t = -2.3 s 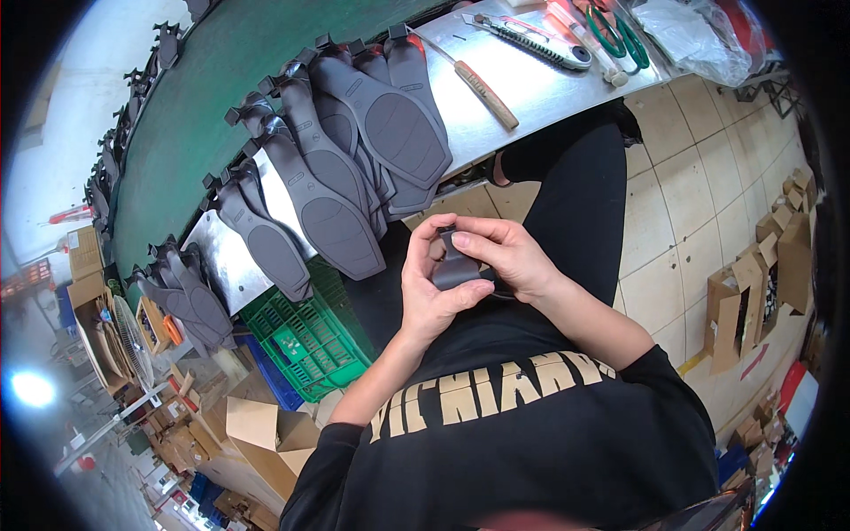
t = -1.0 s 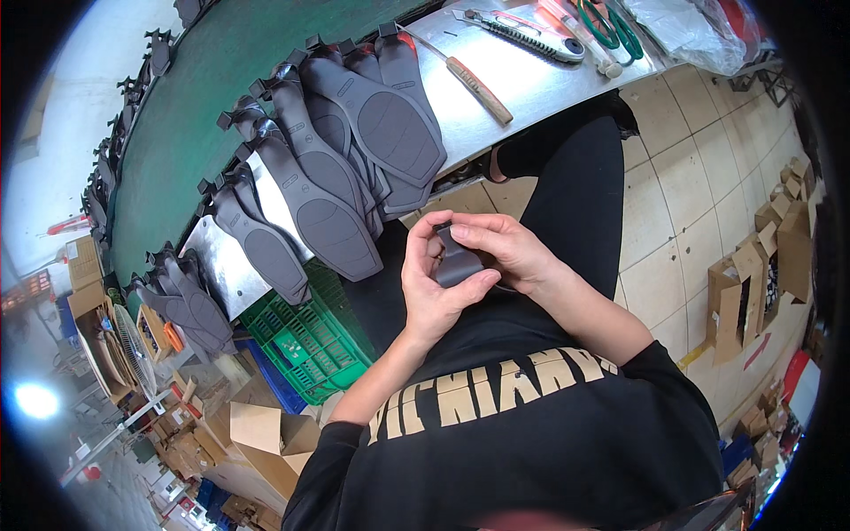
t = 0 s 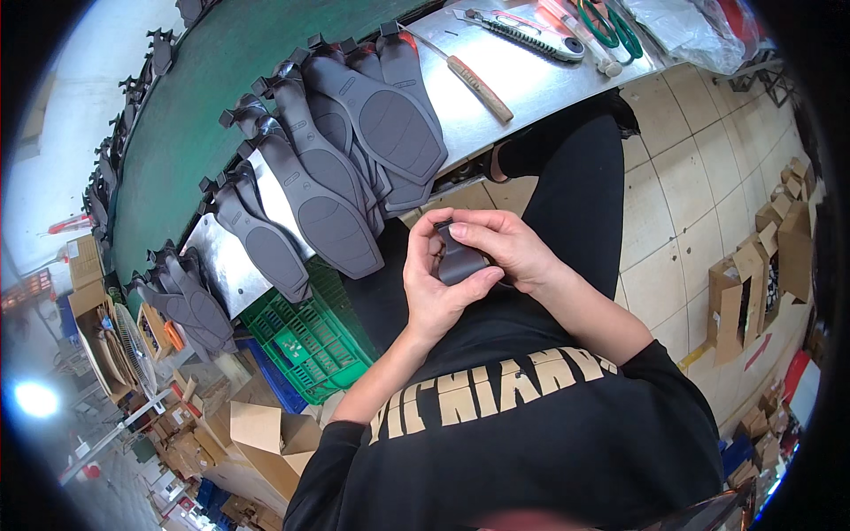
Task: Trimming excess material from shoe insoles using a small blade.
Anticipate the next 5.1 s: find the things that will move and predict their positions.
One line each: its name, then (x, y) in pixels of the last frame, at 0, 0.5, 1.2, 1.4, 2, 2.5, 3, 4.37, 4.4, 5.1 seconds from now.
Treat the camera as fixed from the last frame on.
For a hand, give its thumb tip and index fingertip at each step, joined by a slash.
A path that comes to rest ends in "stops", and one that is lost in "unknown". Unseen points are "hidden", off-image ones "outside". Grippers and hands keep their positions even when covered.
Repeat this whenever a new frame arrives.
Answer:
wooden-handled trimming blade: (462, 73) (462, 73) (457, 59) (467, 54) (463, 306) (472, 308) (484, 305) (492, 268) (490, 265) (480, 270)
dark gray heeled shoe sole: (461, 263) (449, 262) (438, 287) (419, 291) (425, 316) (435, 327) (455, 318) (448, 292) (446, 288) (442, 301)
left hand: (499, 272)/(448, 212) (473, 268)/(442, 205) (471, 324)/(438, 231) (444, 322)/(423, 247) (447, 332)/(447, 296) (465, 340)/(448, 326) (487, 332)/(449, 296) (470, 309)/(445, 254) (463, 305)/(444, 250) (420, 298)/(447, 243)
right hand: (456, 225)/(437, 223) (458, 236)/(438, 220) (451, 56)/(446, 31) (464, 74)/(448, 52) (461, 307)/(427, 270) (469, 306)/(438, 285) (480, 306)/(445, 271) (479, 259)/(447, 247) (478, 259)/(447, 241) (475, 272)/(444, 242)

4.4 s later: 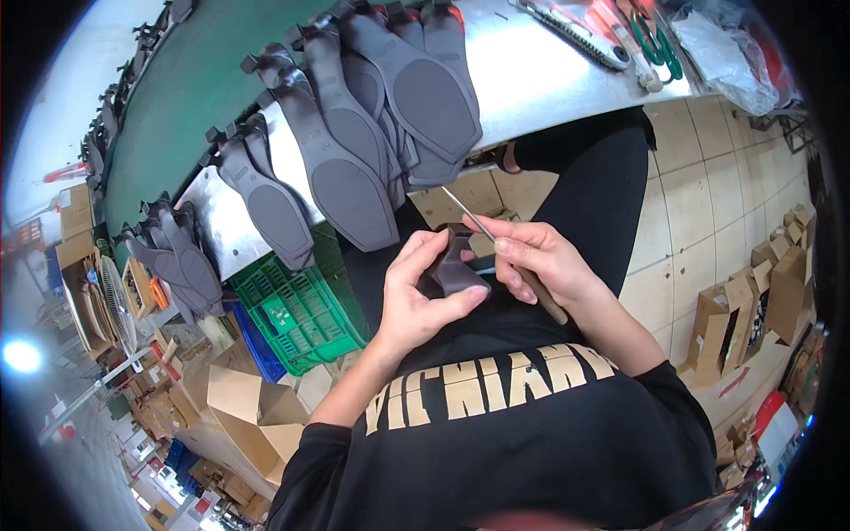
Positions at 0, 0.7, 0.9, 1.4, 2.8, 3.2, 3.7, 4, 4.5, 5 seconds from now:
wooden-handled trimming blade: (507, 255) (497, 258) (504, 240) (557, 190) (549, 163) (524, 76) (518, 117) (484, 241) (469, 289) (477, 278)
dark gray heeled shoe sole: (454, 272) (449, 285) (441, 270) (203, 259) (161, 272) stops
dark gray heeled shoe sole: (333, 167) (333, 167) (333, 167) (333, 167) (333, 167) (328, 162) (404, 244) (426, 229) (424, 257) (442, 278)
left hand: (476, 292)/(463, 233) (436, 280)/(464, 226) (445, 291)/(444, 209) (175, 208)/(171, 187) (132, 241)/(119, 231) (284, 114)/(263, 87) (328, 173)/(309, 149) (399, 172)/(389, 132) (434, 270)/(436, 221) (459, 307)/(450, 238)
right hand: (498, 248)/(467, 225) (493, 260)/(464, 225) (498, 237)/(462, 210) (546, 168)/(522, 142) (537, 151)/(518, 119) (521, 82)/(504, 47) (492, 135)/(474, 115) (465, 277)/(469, 249) (458, 302)/(456, 282) (480, 285)/(453, 218)

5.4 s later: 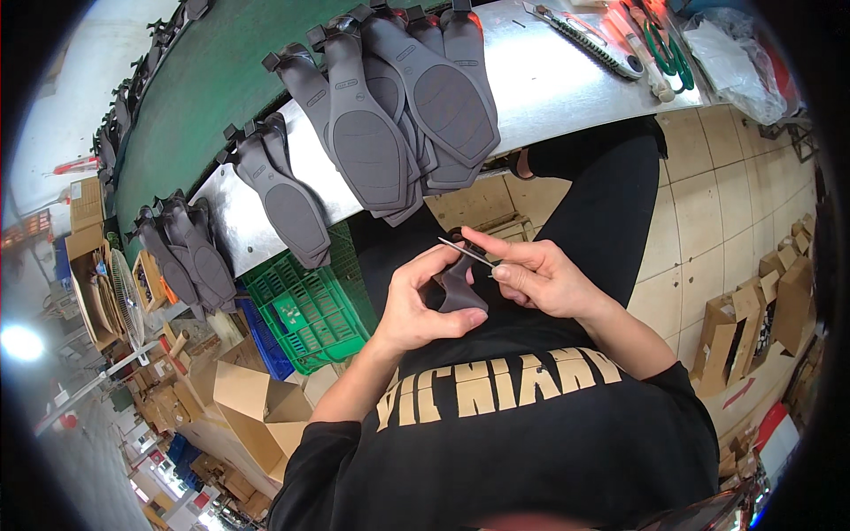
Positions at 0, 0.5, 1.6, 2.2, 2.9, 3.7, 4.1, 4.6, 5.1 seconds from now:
wooden-handled trimming blade: (498, 269) (516, 284) (513, 274) (511, 267) (509, 265) (511, 261) (509, 265) (523, 250) (503, 275)
dark gray heeled shoe sole: (460, 288) (477, 278) (475, 284) (478, 276) (482, 273) (483, 278) (480, 278) (470, 258) (451, 262)
left hand: (480, 319)/(474, 262) (493, 296)/(475, 238) (489, 297)/(477, 260) (489, 289)/(478, 248) (488, 284)/(480, 240) (487, 287)/(480, 243) (488, 287)/(477, 247) (491, 276)/(470, 226) (447, 245)/(443, 196)
right hand: (496, 275)/(468, 230) (516, 290)/(484, 228) (508, 276)/(487, 231) (506, 270)/(486, 224) (503, 265)/(480, 220) (507, 261)/(481, 227) (503, 266)/(478, 227) (512, 239)/(478, 213) (475, 298)/(475, 287)

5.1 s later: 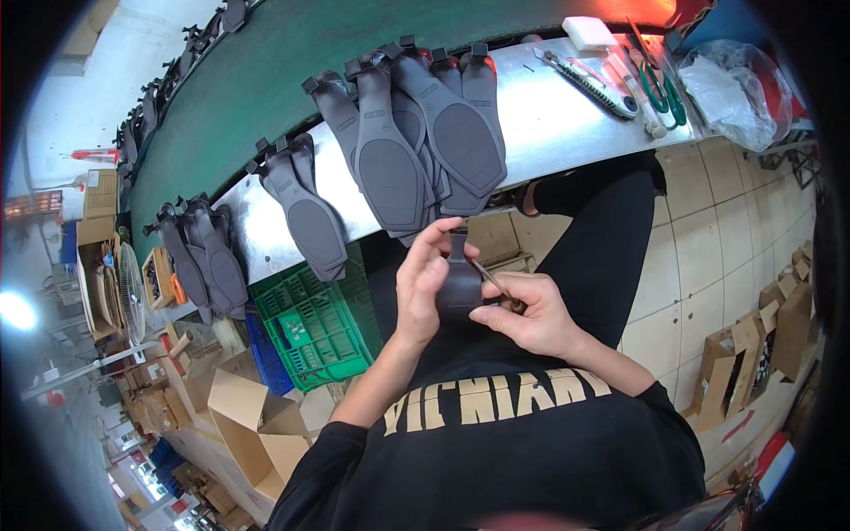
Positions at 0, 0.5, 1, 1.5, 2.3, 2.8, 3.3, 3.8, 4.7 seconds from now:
wooden-handled trimming blade: (505, 295) (499, 306) (495, 308) (489, 309) (503, 306) (529, 259) (514, 283) (532, 261) (525, 265)
dark gray heeled shoe sole: (457, 285) (450, 293) (446, 293) (445, 294) (453, 284) (455, 283) (469, 297) (339, 330) (327, 341)
left hand: (456, 265)/(455, 222) (438, 249)/(444, 219) (438, 249)/(444, 224) (439, 252)/(444, 233) (434, 247)/(446, 214) (477, 298)/(462, 228) (491, 325)/(480, 246) (307, 268)/(328, 232) (252, 316)/(311, 264)
right hand: (478, 314)/(479, 304) (471, 324)/(473, 310) (470, 326)/(470, 311) (468, 327)/(466, 310) (473, 317)/(476, 305) (525, 263)/(504, 239) (510, 281)/(486, 243) (517, 240)/(495, 217) (509, 244)/(491, 228)

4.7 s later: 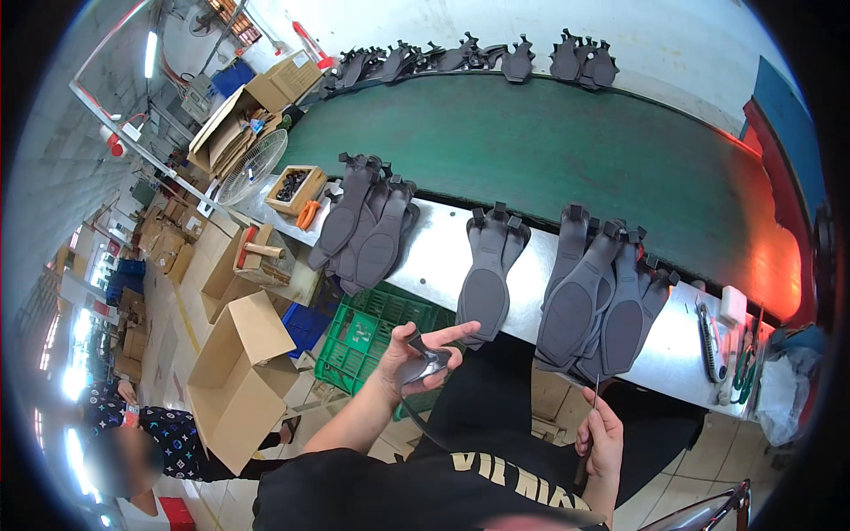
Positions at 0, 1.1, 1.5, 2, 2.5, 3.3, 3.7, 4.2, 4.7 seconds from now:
wooden-handled trimming blade: (588, 431) (620, 284) (631, 322) (602, 401) (589, 424) (583, 432) (589, 431) stops
dark gray heeled shoe sole: (417, 374) (355, 218) stops
dark gray heeled shoe sole: (579, 300) (578, 295) (594, 335) (565, 398) (531, 416) (537, 430) stops
left hand: (404, 315)/(471, 320) (545, 249)/(547, 227) (586, 277)/(596, 220) (597, 392)/(619, 341) (561, 414)/(571, 400) (561, 441)/(575, 421) (563, 443)/(568, 426) (564, 440)/(572, 423) (565, 438)/(577, 420)
right hand: (591, 411)/(587, 392) (597, 281)/(613, 284) (610, 308)/(610, 303) (574, 396)/(578, 393) (588, 428)/(594, 398) (582, 430)/(593, 393) (588, 429)/(595, 394) stops

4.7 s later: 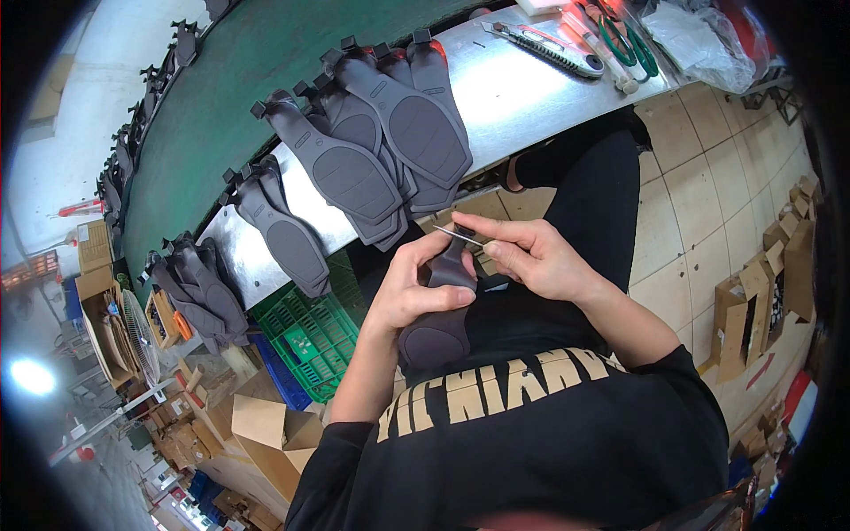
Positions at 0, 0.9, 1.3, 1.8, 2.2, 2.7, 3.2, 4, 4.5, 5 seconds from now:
wooden-handled trimming blade: (494, 250) (490, 261) (492, 257) (494, 252) (497, 258) (491, 248) (474, 265) (467, 276) (463, 275) (460, 282)
dark gray heeled shoe sole: (438, 308) (438, 310) (438, 309) (440, 310) (442, 314) (436, 289) (428, 281) (423, 290) stops
left hand: (467, 298)/(469, 263) (463, 297)/(469, 261) (462, 303)/(467, 269) (464, 303)/(467, 270) (469, 307)/(467, 277) (444, 239)/(415, 170) (404, 206)/(403, 167) (392, 214)/(402, 189) (400, 214)/(402, 184) (389, 216)/(397, 194)
right hand: (490, 250)/(459, 216) (488, 260)/(455, 221) (487, 259)/(455, 224) (490, 252)/(456, 221) (492, 257)/(460, 223) (466, 269)/(457, 257) (441, 292)/(446, 287) (435, 302)/(437, 294) (433, 301)/(434, 293) (429, 305)/(434, 294)

